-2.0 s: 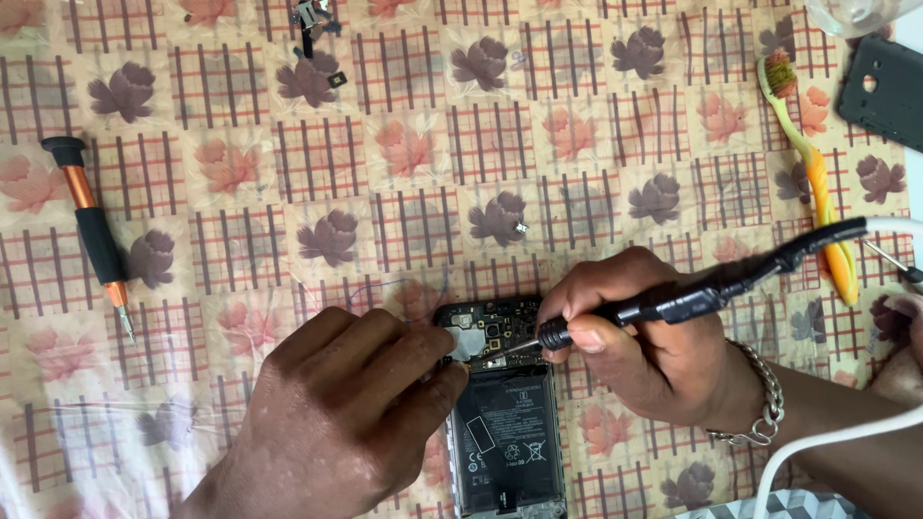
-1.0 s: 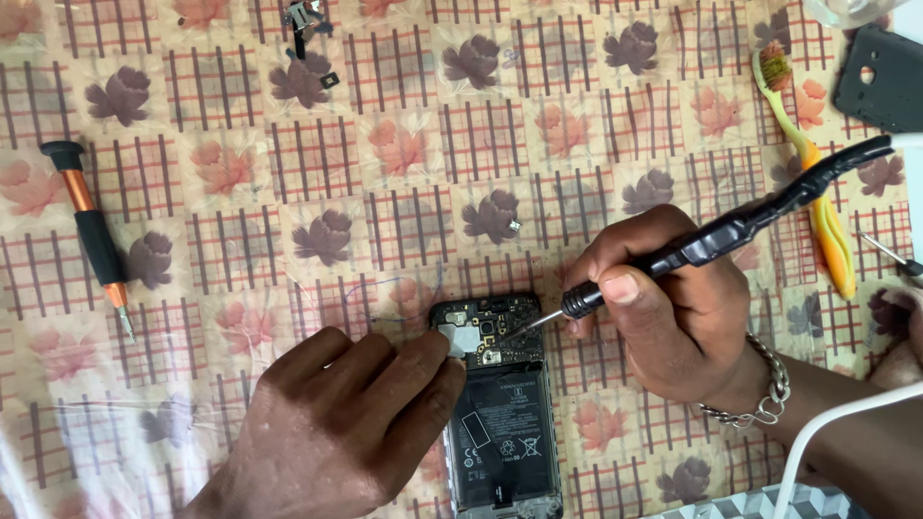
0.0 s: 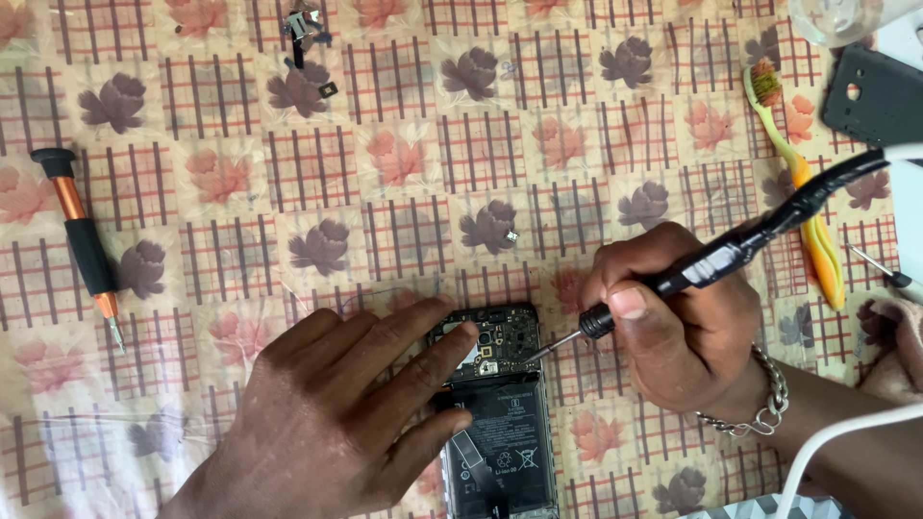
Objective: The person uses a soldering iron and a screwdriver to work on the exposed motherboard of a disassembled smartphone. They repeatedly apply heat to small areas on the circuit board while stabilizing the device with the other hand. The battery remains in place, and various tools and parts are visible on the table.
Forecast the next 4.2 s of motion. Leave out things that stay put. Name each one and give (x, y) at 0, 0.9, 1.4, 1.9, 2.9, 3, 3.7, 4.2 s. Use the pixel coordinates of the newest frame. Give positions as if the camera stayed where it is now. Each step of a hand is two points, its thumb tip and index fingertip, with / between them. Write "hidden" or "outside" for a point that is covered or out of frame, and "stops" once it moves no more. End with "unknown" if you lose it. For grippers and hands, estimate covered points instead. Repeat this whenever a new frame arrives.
black soldering iron with white cord: (701, 268) (636, 213) (686, 224) (715, 228) stops
left hand: (470, 430)/(458, 341) (468, 439)/(452, 361) (451, 413)/(443, 360) (445, 402)/(443, 356) (441, 395)/(442, 362) (436, 399)/(442, 362) (436, 392)/(439, 355) (432, 392)/(437, 352)
right hand: (626, 294)/(608, 282) (596, 258)/(580, 264) (638, 247)/(614, 259) (659, 248)/(635, 252) (651, 247)/(625, 250) stops

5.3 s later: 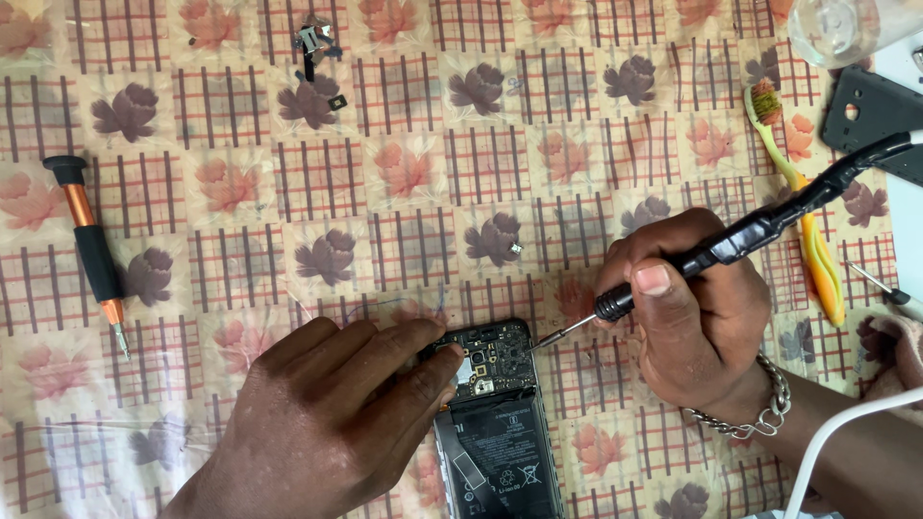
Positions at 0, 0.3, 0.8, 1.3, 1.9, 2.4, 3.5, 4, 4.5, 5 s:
right hand: (651, 272)/(631, 267) (650, 268)/(630, 264) (654, 263)/(632, 260) (651, 265)/(632, 265) (648, 273)/(630, 271) (660, 254)/(640, 251) stops

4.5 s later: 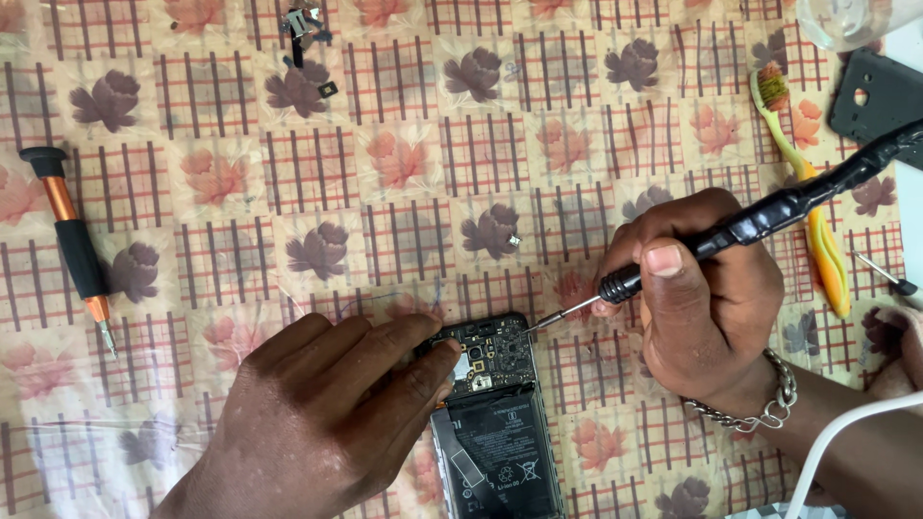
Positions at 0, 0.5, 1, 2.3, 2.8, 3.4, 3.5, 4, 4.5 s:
black soldering iron with white cord: (730, 232) (729, 232) (728, 235) (729, 234) (730, 234) (780, 265) (783, 266) (782, 289) (741, 260)
opened smartphone with exposed board and battery: (490, 427) (491, 426) (490, 425) (491, 424) (492, 428) (504, 448) (506, 452) (523, 462) (537, 380)
left hand: (435, 390)/(439, 357) (436, 394)/(439, 357) (434, 391)/(437, 357) (435, 391)/(439, 356) (446, 418)/(442, 367) outside/(502, 390) outside/(517, 405) outside/(547, 432) (497, 430)/(471, 285)
right hand: (664, 251)/(641, 244) (664, 247)/(642, 244) (668, 248)/(646, 245) (667, 252)/(644, 249) (663, 252)/(640, 246) (759, 275)/(746, 242) (751, 264)/(768, 219) (689, 273)/(768, 219) (655, 266)/(752, 198)

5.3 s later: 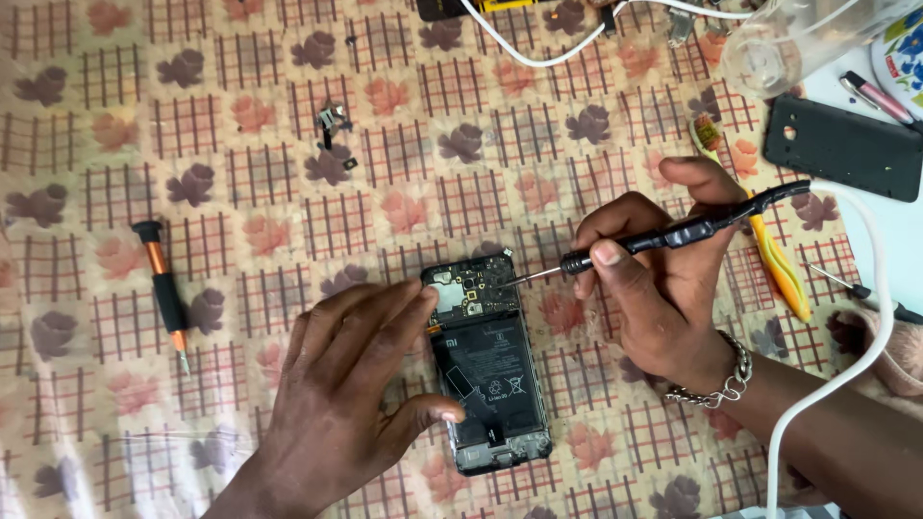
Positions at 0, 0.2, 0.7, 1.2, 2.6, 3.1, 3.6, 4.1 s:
black soldering iron with white cord: (663, 238) (662, 235) (656, 233) (636, 248) stops
opened smartphone with exposed board and battery: (485, 362) (484, 360) (485, 361) (504, 409) stops
left hand: (461, 416)/(422, 294) (471, 439)/(443, 288) (463, 444)/(443, 300) (459, 436)/(442, 325) (460, 435)/(448, 360) stops
right hand: (603, 250)/(663, 179) (602, 248)/(664, 175) (599, 250)/(654, 177) (592, 269)/(623, 183) (600, 263)/(624, 185) (595, 257)/(620, 185) (593, 258)/(618, 190) (591, 260)/(618, 193)

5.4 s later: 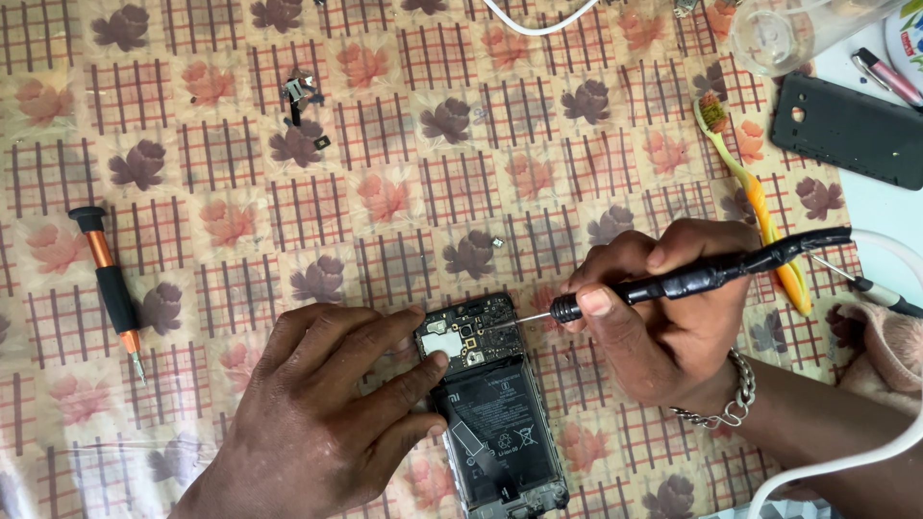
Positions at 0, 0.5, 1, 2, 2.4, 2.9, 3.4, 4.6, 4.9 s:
black soldering iron with white cord: (668, 285) (659, 268) (662, 273) (650, 240) (649, 244) (629, 237) (630, 243) stops
left hand: (442, 434)/(427, 372) (442, 435)/(427, 370) (442, 434)/(433, 359) (440, 427)/(429, 359) (436, 423)/(425, 366) (436, 422)/(418, 357) (354, 379)/(388, 356) (341, 392)/(346, 397) (336, 369)/(352, 394)
right hand: (596, 291)/(659, 257) (598, 282)/(648, 243) (593, 287)/(647, 247) (598, 254)/(641, 225) (594, 260)/(643, 229) (589, 247)/(622, 209) (585, 254)/(621, 209) stops

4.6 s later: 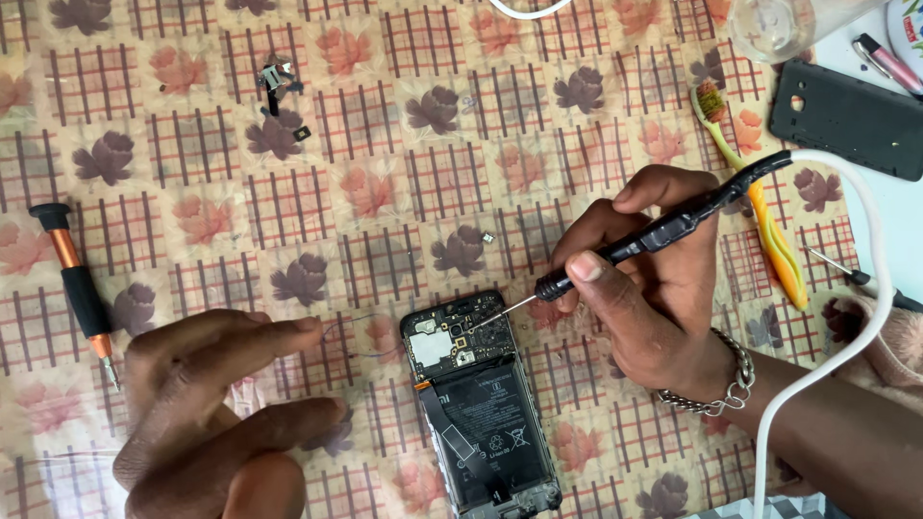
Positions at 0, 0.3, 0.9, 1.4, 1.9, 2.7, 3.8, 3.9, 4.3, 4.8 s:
black soldering iron with white cord: (633, 245) (633, 246) (637, 250) (631, 257) (636, 253) (629, 247) (627, 235) (625, 232) (612, 216) (598, 205)
orange and black screwdriver: (81, 294) (81, 294) (81, 294) (106, 298) (309, 338) (344, 377) (324, 412) (348, 414) (364, 414) (366, 426)
left hand: (328, 406)/(334, 408) (321, 384)/(340, 405) (202, 284)/(179, 250) (131, 295)/outside (324, 345)/(212, 270) (397, 387)/(269, 372) (390, 385)/(336, 377) (408, 394)/(370, 401) (353, 433)/(399, 354) (400, 486)/(404, 407)
right hand: (584, 258)/(626, 214) (584, 258)/(626, 214) (585, 267)/(625, 214) (582, 269)/(621, 211) (583, 269)/(623, 210) (574, 266)/(613, 209) (581, 250)/(611, 202) (579, 247)/(608, 193) (579, 229)/(602, 180) (577, 218)/(592, 188)

